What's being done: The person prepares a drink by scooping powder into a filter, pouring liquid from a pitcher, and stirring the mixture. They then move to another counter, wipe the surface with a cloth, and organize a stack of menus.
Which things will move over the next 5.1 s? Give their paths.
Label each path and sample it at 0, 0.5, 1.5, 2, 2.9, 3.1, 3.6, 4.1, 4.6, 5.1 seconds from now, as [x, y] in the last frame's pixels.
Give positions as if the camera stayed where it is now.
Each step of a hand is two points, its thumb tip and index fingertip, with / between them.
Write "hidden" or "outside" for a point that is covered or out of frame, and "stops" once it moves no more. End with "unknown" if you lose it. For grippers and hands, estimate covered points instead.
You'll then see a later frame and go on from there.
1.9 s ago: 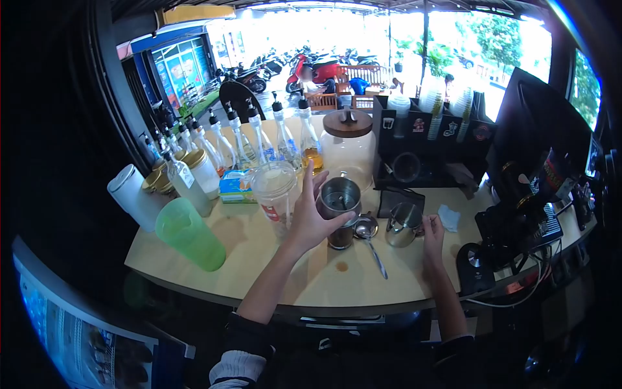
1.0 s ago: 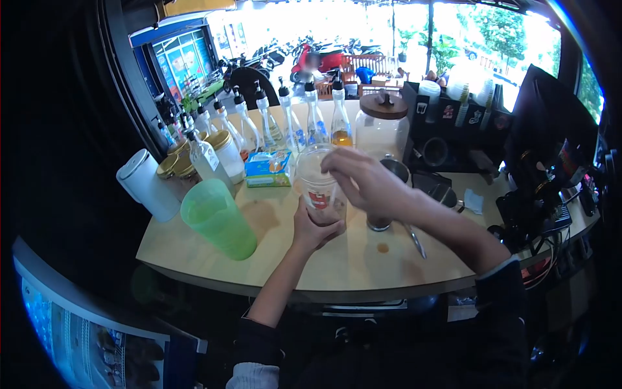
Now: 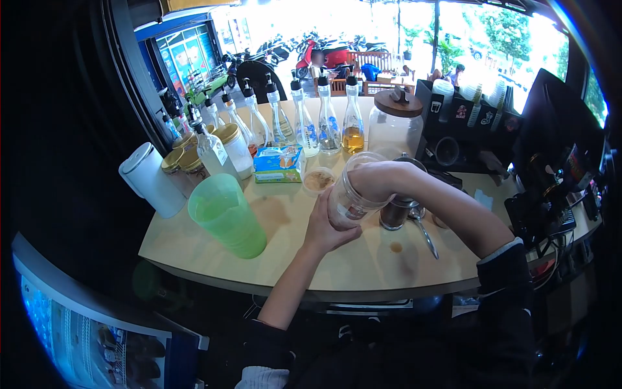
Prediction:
clear plastic powder jar with red label: [355, 194] [355, 193] [355, 192] [352, 190] [342, 184] [341, 183] [340, 184] [341, 184] [339, 188] [331, 182]
white plastic scoop: hidden hidden hidden [366, 184] [434, 154] [434, 161] [433, 160] [428, 168] [350, 181] hidden
left hand: [359, 226]/[334, 183] [359, 227]/[334, 183] [359, 226]/[333, 184] [358, 225]/[334, 185] [363, 222]/[339, 191] [364, 221]/[342, 190] [362, 221]/[340, 192] [362, 222]/[338, 193] [359, 227]/[331, 191] [340, 209]/[298, 176]
right hand: [362, 205]/[356, 194] [368, 199]/[364, 192] [371, 194]/[366, 191] [375, 179]/[364, 181] [459, 158]/[454, 154] [456, 166]/[451, 161] [459, 168]/[453, 163] [455, 180]/[452, 173] [378, 182]/[369, 174] [453, 178]/[455, 164]

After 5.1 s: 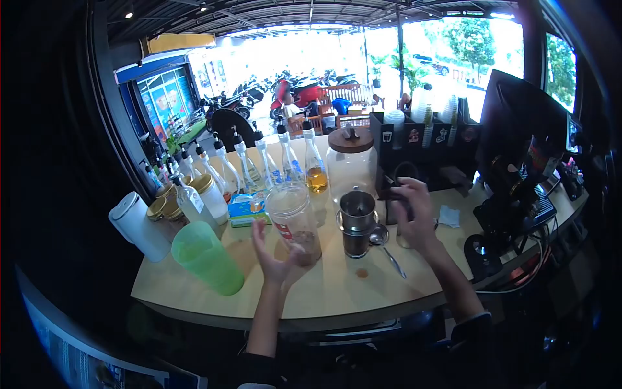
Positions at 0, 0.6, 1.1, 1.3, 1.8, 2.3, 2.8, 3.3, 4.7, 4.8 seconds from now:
stainless steel pitcher: [406, 236] [412, 228] [412, 227] [412, 228] [412, 187] [389, 170] [377, 170] stops
left hand: [302, 244]/[261, 219] [368, 221]/[348, 193] [370, 227]/[338, 190] [367, 227]/[339, 192] [366, 226]/[343, 200] stops
right hand: [397, 202]/[396, 189] [433, 220]/[430, 225] [432, 224]/[430, 229] [430, 225]/[429, 231] [428, 173]/[435, 179] [390, 155]/[404, 153] [377, 158]/[389, 153] [377, 160]/[385, 154] [372, 154]/[382, 149] [374, 154]/[383, 148]

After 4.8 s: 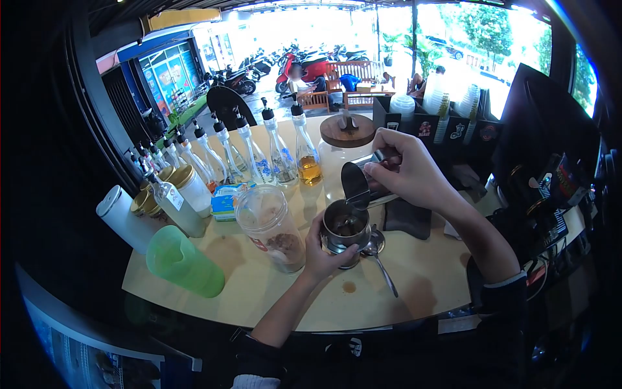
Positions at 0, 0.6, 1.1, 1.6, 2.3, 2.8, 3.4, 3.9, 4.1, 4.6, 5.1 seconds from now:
metal drip coffee filter: [346, 224] [345, 222] [342, 211] [344, 218] [343, 214] [346, 217] [351, 222] [346, 218] [347, 218] [345, 213] [344, 212]
stainless steel pitcher: [366, 183] [374, 184] [362, 184] [365, 182] [386, 181] [418, 190] [383, 185] [367, 179] stops
left hand: [356, 245]/[332, 207] [361, 239]/[336, 203] [359, 231]/[337, 184] [360, 240]/[338, 191] [356, 233]/[338, 188] [361, 234]/[339, 192] [366, 242]/[341, 196] [362, 239]/[339, 190] [363, 238]/[338, 190] [361, 231]/[338, 188] [358, 230]/[337, 187]
right hand: [369, 162]/[382, 155] [375, 164]/[390, 156] [366, 164]/[370, 149] [366, 161]/[376, 150] [391, 159]/[406, 157] [429, 170]/[443, 175] [387, 165]/[403, 159] [366, 159]/[386, 149] [361, 158]/[382, 146] [364, 158]/[385, 148] [368, 161]/[388, 151]

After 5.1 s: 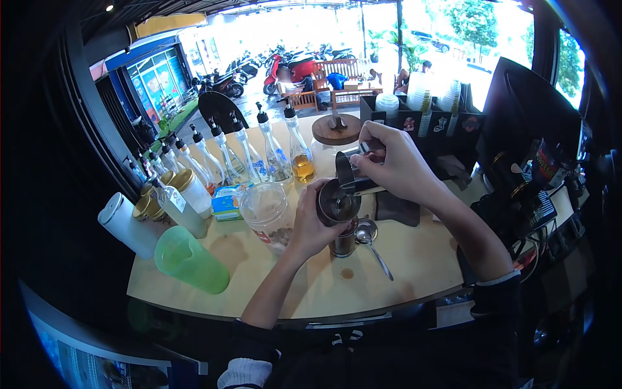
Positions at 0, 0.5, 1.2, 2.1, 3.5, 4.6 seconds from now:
metal drip coffee filter: [338, 202] [339, 203] [336, 201] [338, 204] [333, 190] [334, 204]
stainless steel pitcher: [357, 170] [359, 174] [356, 180] [366, 168] [415, 201] [413, 230]
left hand: [351, 218]/[330, 180] [351, 219]/[331, 181] [349, 217]/[329, 175] [350, 222]/[332, 179] [347, 205]/[323, 167] [349, 218]/[322, 187]
right hand: [356, 155]/[372, 146] [358, 158]/[373, 149] [357, 163]/[374, 153] [363, 152]/[380, 144] [429, 180]/[438, 186] [433, 219]/[436, 226]

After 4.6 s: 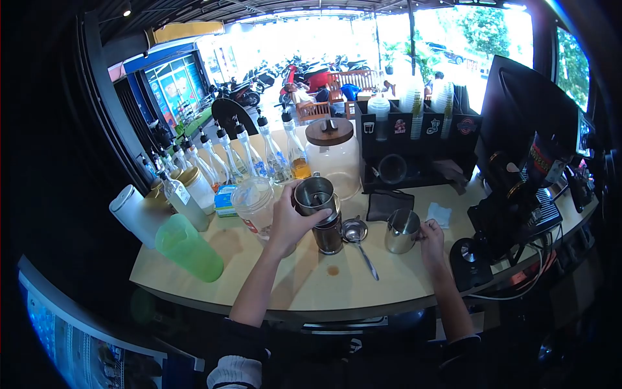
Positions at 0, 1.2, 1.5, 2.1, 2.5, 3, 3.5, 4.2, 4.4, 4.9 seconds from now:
stainless steel pitcher: [401, 230] [401, 231] [401, 231] [399, 221] [372, 178] [317, 169] [306, 172] [307, 173] [306, 174] [318, 173]
left hand: [328, 211]/[305, 181] [329, 216]/[312, 177] [328, 217]/[310, 180] [333, 215]/[306, 181] [338, 210]/[305, 180] [334, 198]/[297, 173] [333, 199]/[296, 175] [335, 196]/[300, 175] [334, 195]/[300, 175] [331, 195]/[293, 174]
right hand: [423, 220]/[425, 227] [421, 222]/[425, 228] [421, 223]/[425, 228] [418, 207]/[420, 215] [387, 154]/[401, 159] [317, 149]/[335, 146] [307, 157]/[319, 148] [306, 159]/[318, 148] [304, 163]/[317, 152] [318, 166]/[330, 156]

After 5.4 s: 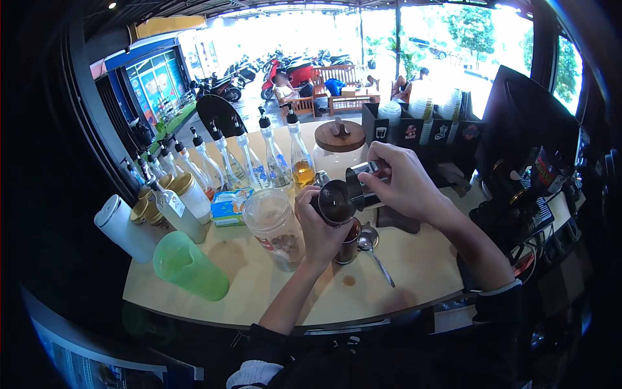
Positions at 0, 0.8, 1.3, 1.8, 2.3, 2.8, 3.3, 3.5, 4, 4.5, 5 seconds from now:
metal drip coffee filter: [335, 202] [339, 207] [336, 204] [339, 206] [343, 206] [344, 207] [341, 207] [344, 209] [376, 204] [427, 222] [430, 226]
stainless steel pitcher: [365, 186] [367, 177] [400, 189] [419, 237] [415, 241] [415, 240] [416, 241] [417, 241] [417, 240] [417, 250] [418, 253]
left hand: [351, 212]/[319, 190] [354, 218]/[321, 192] [355, 214]/[322, 187] [359, 218]/[325, 190] [362, 219]/[328, 191] [364, 218]/[331, 190] [360, 219]/[326, 191] [364, 221]/[328, 188] [394, 218]/[358, 175] [440, 234]/[420, 194] [439, 240]/[423, 200]
right hand: [364, 172]/[378, 162] [365, 165]/[384, 155] [408, 169]/[420, 174] [436, 219]/[443, 227] [435, 229]/[437, 235] [435, 232]/[436, 237] stops

